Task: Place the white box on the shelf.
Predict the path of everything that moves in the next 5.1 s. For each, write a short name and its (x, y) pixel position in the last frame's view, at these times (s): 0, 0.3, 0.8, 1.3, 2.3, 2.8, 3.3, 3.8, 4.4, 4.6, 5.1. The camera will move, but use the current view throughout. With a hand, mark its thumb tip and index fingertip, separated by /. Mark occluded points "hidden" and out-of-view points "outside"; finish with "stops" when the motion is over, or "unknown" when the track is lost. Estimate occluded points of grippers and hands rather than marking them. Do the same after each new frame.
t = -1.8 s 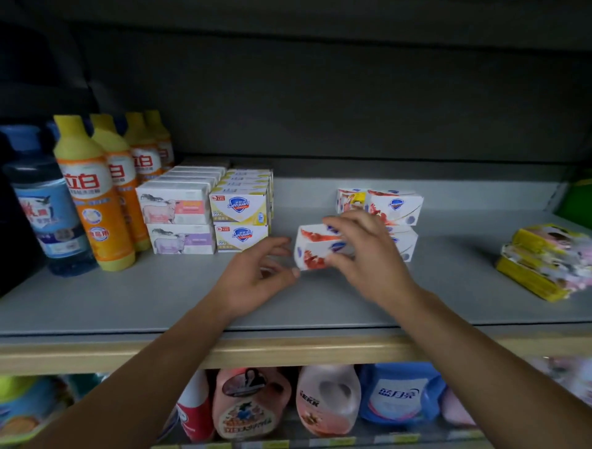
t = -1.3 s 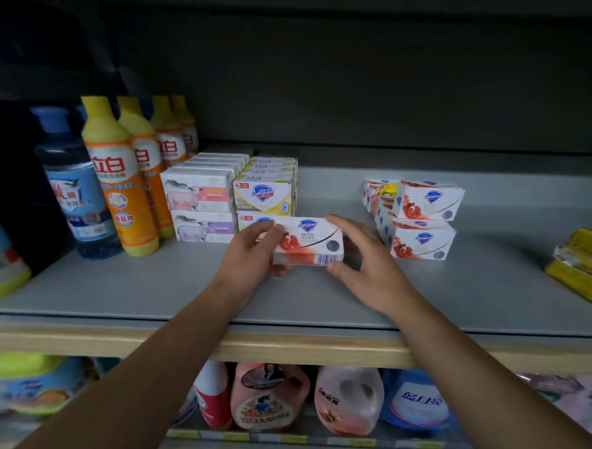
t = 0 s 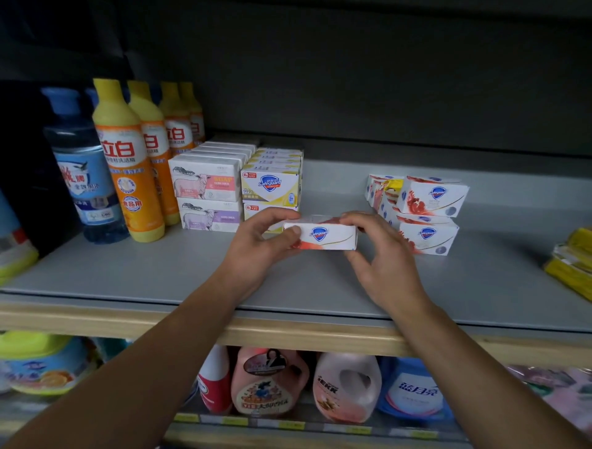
white pomegranate soap box: (320, 234) (326, 246) (332, 194) (347, 153) (323, 185) stops
white pomegranate soap box: (433, 197) (433, 197) (433, 197) (433, 197) (433, 197) (433, 197) (433, 197) (433, 197) (384, 188) (330, 220) (272, 227)
left hand: (296, 231)/(300, 222) (301, 226)/(296, 218) (327, 193)/(322, 167) (341, 152)/(343, 138) (344, 155)/(343, 142) (297, 193)/(288, 169) (296, 192)/(287, 168) (299, 191)/(289, 166) (318, 193)/(322, 176) (319, 228)/(318, 210) (250, 218)/(254, 229)
right hand: (347, 249)/(340, 222) (348, 245)/(344, 217) (359, 220)/(351, 215) (327, 246)/(329, 224) (327, 245)/(328, 224) (327, 218)/(330, 197) (317, 201)/(320, 174) (336, 180)/(335, 159) (388, 195)/(384, 162) (329, 226)/(324, 186) (297, 259)/(295, 202)

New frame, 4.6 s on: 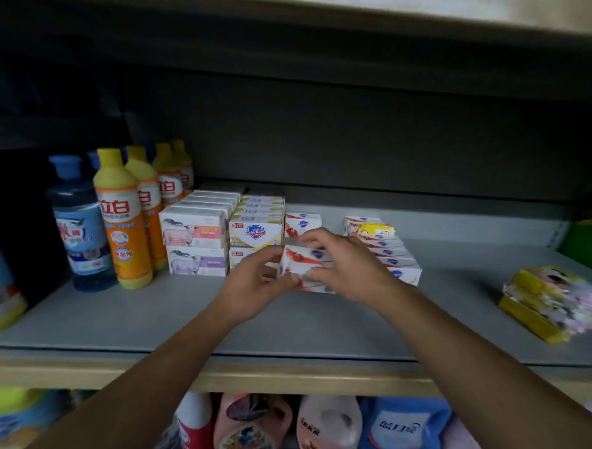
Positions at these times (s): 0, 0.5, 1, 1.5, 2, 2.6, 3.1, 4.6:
white pomegranate soap box: (306, 268) (255, 274) (269, 279) (261, 277) (268, 279) (282, 289) (324, 237) (304, 233)
white pomegranate soap box: (402, 273) (402, 273) (402, 273) (402, 273) (402, 273) (402, 273) (402, 273) (388, 278)
left hand: (297, 276)/(296, 259) (234, 266)/(239, 276) (243, 263)/(238, 291) (239, 258)/(245, 270) (240, 273)/(246, 261) (258, 280)/(261, 273) (273, 241)/(266, 217) (285, 250)/(276, 209)
right hand: (306, 274)/(301, 238) (278, 303)/(276, 251) (298, 265)/(287, 282) (286, 283)/(287, 259) (288, 292)/(284, 266) (287, 301)/(281, 269) (330, 241)/(327, 217) (397, 289)/(396, 260)

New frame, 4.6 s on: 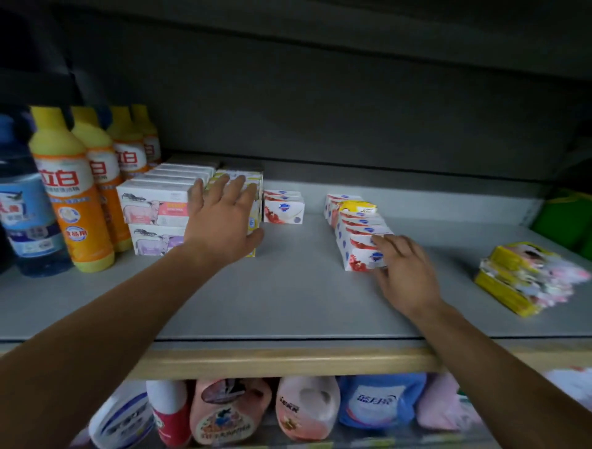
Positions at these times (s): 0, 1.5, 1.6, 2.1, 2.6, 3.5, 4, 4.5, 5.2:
white pomegranate soap box: (368, 256) (249, 255) (246, 250) (250, 271) (245, 264) (264, 275) (292, 258) (281, 214) (283, 217)
left hand: (262, 228)/(251, 184) (224, 237)/(237, 260) (218, 232)/(231, 262) (238, 262)/(243, 249) (237, 266)/(239, 245) (242, 255)/(239, 244) (251, 228)/(244, 196) stops
right hand: (378, 267)/(377, 238) (290, 242)/(277, 259) (283, 250)/(276, 245) (291, 249)/(278, 256) (274, 279)/(268, 248) (270, 274)/(273, 246) (296, 257)/(294, 234) (284, 212)/(285, 195) (344, 215)/(352, 206)

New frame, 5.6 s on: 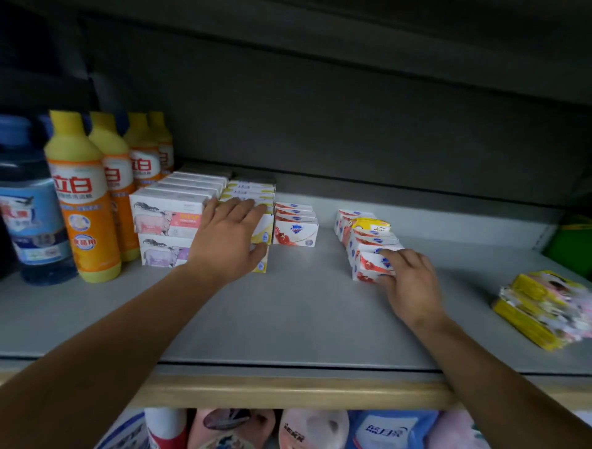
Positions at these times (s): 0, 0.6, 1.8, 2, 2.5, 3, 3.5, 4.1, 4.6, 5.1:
white pomegranate soap box: (376, 265) (256, 288) (256, 280) (256, 284) (260, 285) (264, 296) (270, 295) (300, 235) (294, 237) (297, 240)
white pomegranate soap box: (374, 243) (374, 243) (374, 243) (374, 243) (374, 243) (374, 243) (374, 243) (374, 243) (374, 243) (368, 254)
left hand: (263, 243)/(261, 203) (245, 278)/(247, 268) (236, 271)/(234, 251) (240, 280)/(242, 255) (241, 295)/(244, 270) (247, 287)/(244, 265) (251, 273)/(241, 252) (271, 241)/(259, 210) stops
right hand: (387, 281)/(386, 255) (266, 301)/(277, 252) (275, 290)/(284, 255) (289, 279)/(285, 266) (289, 299)/(283, 271) (291, 283)/(289, 267) (274, 293)/(276, 264) (310, 238)/(305, 218) (301, 239)/(299, 222) (364, 250)/(377, 228)

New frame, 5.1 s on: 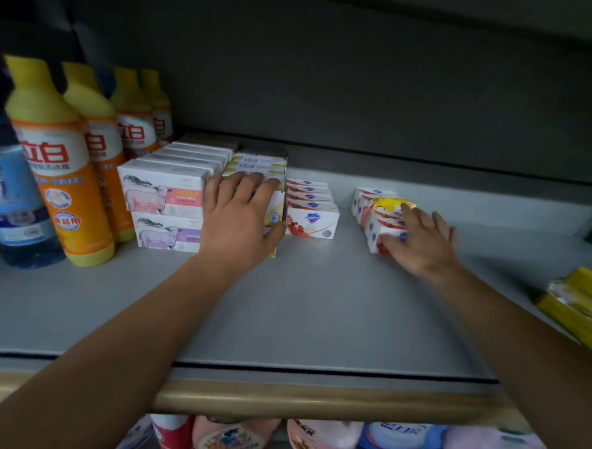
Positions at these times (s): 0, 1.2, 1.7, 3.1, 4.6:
white pomegranate soap box: (392, 238) (262, 269) (276, 275) (280, 287) (305, 229)
left hand: (279, 221)/(269, 186) (236, 244)/(243, 263) (236, 239)/(236, 277) (255, 269)/(258, 270) (273, 219)/(261, 182)
right hand: (386, 234)/(402, 208) (281, 293)/(292, 240) (318, 252)/(295, 280) (305, 282)/(301, 256) (307, 229)/(311, 207)

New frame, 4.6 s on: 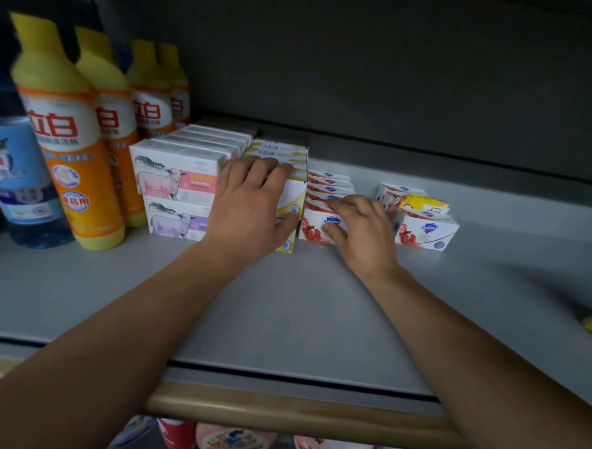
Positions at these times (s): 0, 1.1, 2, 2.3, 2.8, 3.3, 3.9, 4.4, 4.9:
white pomegranate soap box: (427, 231) (394, 237) (279, 262) (297, 260) (299, 266) (284, 268) (285, 278) (305, 273) (342, 226)
left hand: (293, 212)/(282, 171) (303, 204)/(289, 159) (256, 234)/(267, 241) (258, 237)/(259, 257) (260, 229)/(254, 268) (256, 254)/(258, 228) (267, 272)/(271, 258) (285, 258)/(285, 249) (292, 218)/(295, 167)
right hand: (328, 225)/(333, 201) (398, 249)/(401, 214) (301, 291)/(315, 233) (330, 256)/(315, 268) (353, 248)/(323, 286) (323, 270)/(329, 235) (296, 307)/(296, 260) (317, 280)/(318, 239) (356, 229)/(353, 200)

